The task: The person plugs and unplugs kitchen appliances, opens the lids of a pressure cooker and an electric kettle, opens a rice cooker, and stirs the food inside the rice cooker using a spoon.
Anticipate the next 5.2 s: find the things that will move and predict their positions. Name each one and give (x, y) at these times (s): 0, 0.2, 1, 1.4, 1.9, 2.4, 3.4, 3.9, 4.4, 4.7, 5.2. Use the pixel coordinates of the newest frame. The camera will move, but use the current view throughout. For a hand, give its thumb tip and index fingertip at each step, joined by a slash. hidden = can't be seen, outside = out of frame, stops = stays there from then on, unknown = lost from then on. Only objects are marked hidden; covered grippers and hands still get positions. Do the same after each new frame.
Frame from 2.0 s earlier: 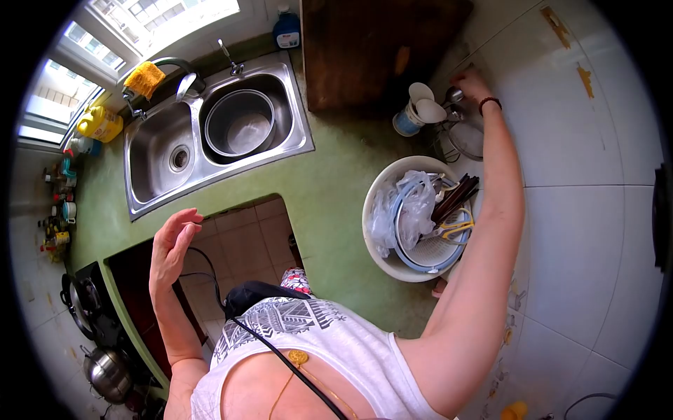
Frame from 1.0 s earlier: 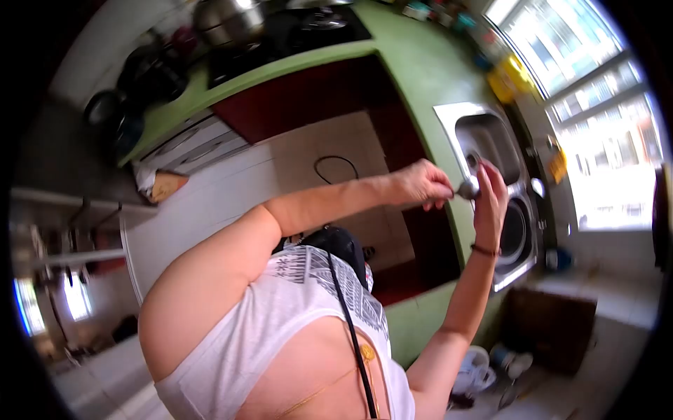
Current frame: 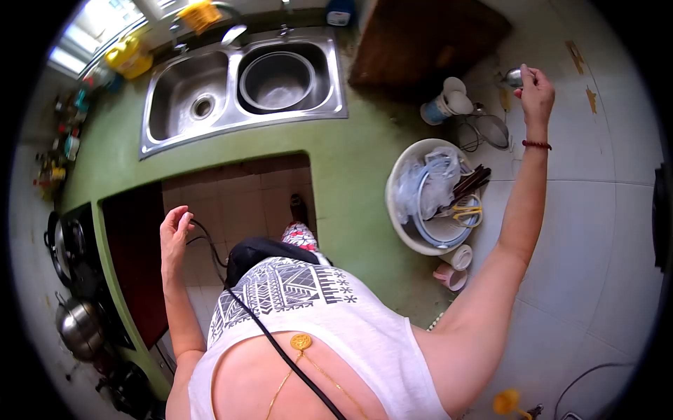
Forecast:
round-bowled steel soup spoon: (511, 78) (499, 84) (469, 91) (481, 88) (498, 85) (490, 87) (475, 90) hidden hidden hidden hidden
long-handled steel spoon: hidden hidden hidden hidden hidden hidden (452, 157) (278, 83) (161, 410) outside outside
left hand: (187, 213)/(188, 207) (234, 159)/(236, 153) (317, 129)/(315, 122) (292, 136)/(289, 129) (270, 149)/(270, 141) (258, 163)/(258, 153) (280, 145)/(282, 135) (205, 170)/(192, 148) (157, 417)/(155, 412) outside outside
right hand: (524, 65)/(520, 68) (515, 71)/(513, 74) (473, 96)/(464, 86) (473, 103)/(469, 97) (509, 76)/(506, 77) (472, 103)/(469, 102) (457, 162)/(459, 160) (325, 51)/(319, 49) (156, 406)/(153, 404) outside outside

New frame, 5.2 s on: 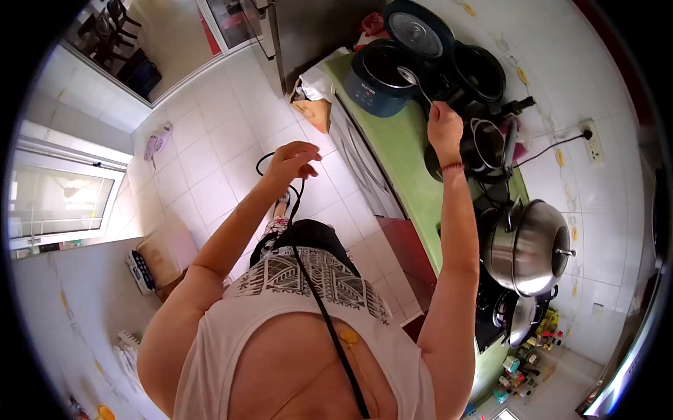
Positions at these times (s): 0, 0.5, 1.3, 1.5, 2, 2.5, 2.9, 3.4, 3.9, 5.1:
long-handled steel spoon: (417, 86) (410, 77) (400, 67) (400, 63) (398, 62) (396, 60) (397, 70) (398, 82) (405, 70) hidden
left hand: (311, 153)/(317, 151) (313, 70)/(317, 75) (360, 75)/(356, 77) (361, 73)/(357, 75) (361, 73)/(357, 79) (365, 65)/(353, 76) (365, 63)/(355, 77) (366, 64)/(356, 75) (365, 64)/(356, 75) (361, 61)/(354, 76)
right hand: (433, 107)/(433, 103) (407, 77)/(410, 79) (413, 71)/(413, 70) (411, 70)/(412, 68) (393, 74)/(392, 75) (410, 67)/(407, 63) (421, 82)/(425, 87) (406, 81)/(403, 85) (416, 70)/(412, 75) (400, 82)/(399, 77)

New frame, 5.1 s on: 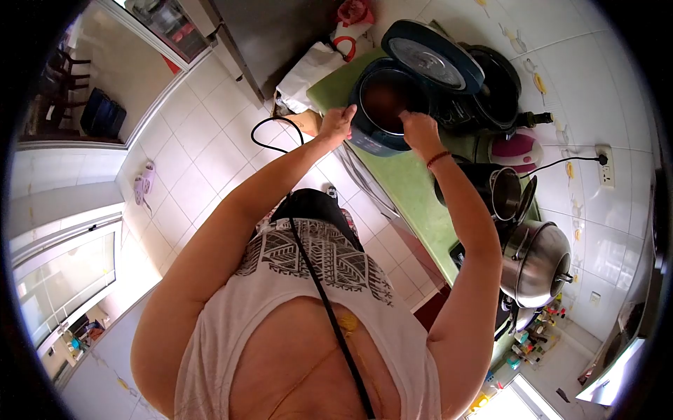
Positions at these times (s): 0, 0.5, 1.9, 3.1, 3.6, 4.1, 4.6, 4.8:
long-handled steel spoon: hidden hidden (390, 104) (394, 86) (417, 115) (404, 97) (394, 109) (393, 116)
right hand: (406, 125)/(404, 118) (421, 113)/(421, 110) (403, 112)/(401, 109) (407, 93)/(405, 91) (433, 115)/(432, 118) (425, 102)/(419, 104) (409, 115)/(407, 114) (405, 127)/(406, 129)

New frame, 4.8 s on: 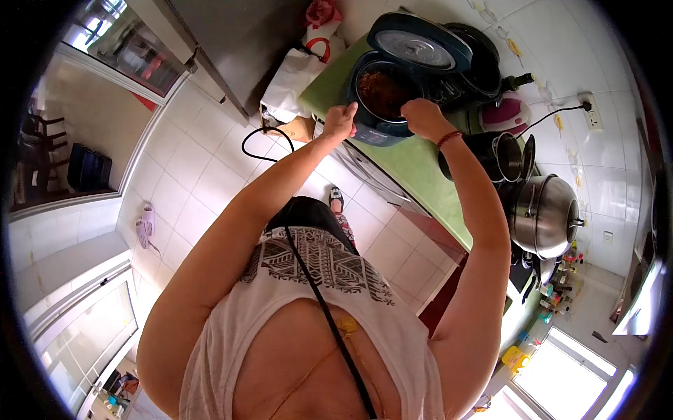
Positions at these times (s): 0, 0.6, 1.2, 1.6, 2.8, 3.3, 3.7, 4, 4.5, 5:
long-handled steel spoon: (395, 107) (378, 84) (380, 110) stops
black electric kettle: (492, 157) (492, 157) (492, 157) (508, 155) (462, 140) (433, 125) (432, 125) (435, 128) (444, 127) (469, 147)
left hand: (357, 103)/(352, 121) (348, 101)/(345, 119) (330, 99)/(325, 117) (506, 187)/(526, 166) (358, 131)/(359, 134) (291, 134)/(299, 137) (293, 137)/(300, 141) (294, 140)/(300, 144) (310, 141)/(316, 143) (333, 141)/(336, 142)
right hand: (410, 116)/(410, 118) (392, 94)/(391, 90) (481, 177)/(486, 172) (501, 165)/(508, 157) (484, 155)/(487, 145) (465, 124)/(468, 116) (463, 121)/(468, 113) (463, 120)/(467, 112) (476, 131)/(479, 121) (489, 167)/(493, 162)

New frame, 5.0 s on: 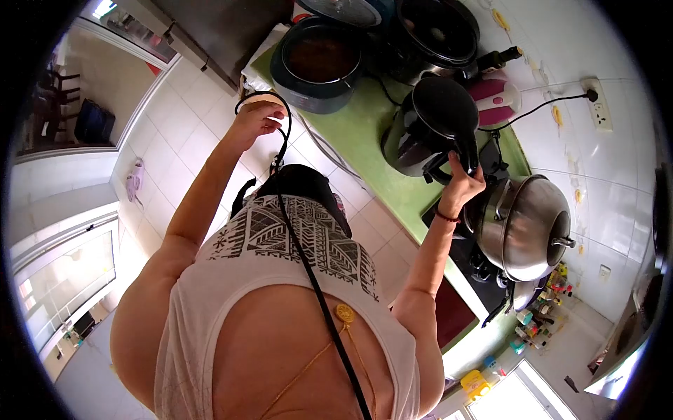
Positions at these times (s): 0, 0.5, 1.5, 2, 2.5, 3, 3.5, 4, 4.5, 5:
long-handled steel spoon: (341, 80) (341, 80) (341, 80) (376, 80) (387, 70) (364, 76) (374, 88) (362, 60) (391, 79) (377, 85)
black electric kettle: (431, 126) (442, 144) (453, 153) stops
left hand: (276, 107)/(281, 109) (305, 143)/(305, 155) (332, 76)/(324, 63) (345, 73)/(333, 76) (343, 70)/(333, 71) (327, 62)/(327, 70) (333, 88)/(336, 88) (328, 85)/(328, 87) stops
right hand: (454, 154)/(462, 149) (457, 180)/(460, 181) (405, 121)/(419, 111) (390, 84)/(397, 93) (399, 75)/(404, 79) (376, 85)/(379, 86) (391, 100)/(390, 101) (373, 66)/(375, 67) (407, 79)/(413, 81) (386, 86)/(385, 92)

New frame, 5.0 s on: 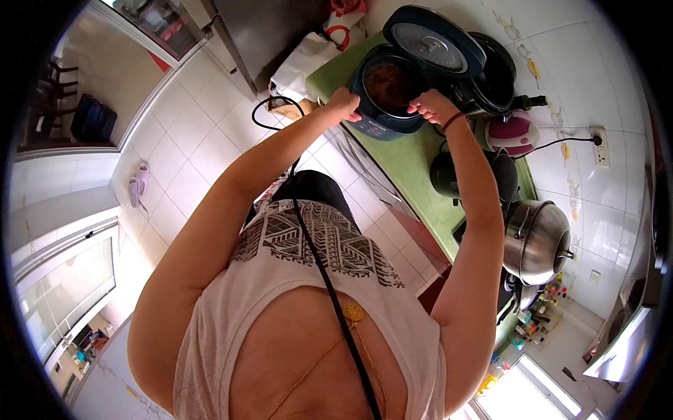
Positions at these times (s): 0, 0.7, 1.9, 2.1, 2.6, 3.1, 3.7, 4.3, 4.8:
long-handled steel spoon: (405, 103) (399, 86) (413, 106) (399, 106) (406, 89) (407, 94) (408, 103) (410, 83) (396, 100)
left hand: (358, 100)/(355, 100) (359, 97)/(356, 101) (361, 111)/(359, 73) (363, 111)/(355, 73) stops
right hand: (412, 104)/(411, 110) (409, 91)/(414, 92) (427, 106)/(428, 108) (405, 105)/(404, 113) (419, 93)/(421, 95) (425, 97)/(425, 99) (423, 108)/(423, 111) (424, 89)/(422, 92) (409, 111)/(412, 113)

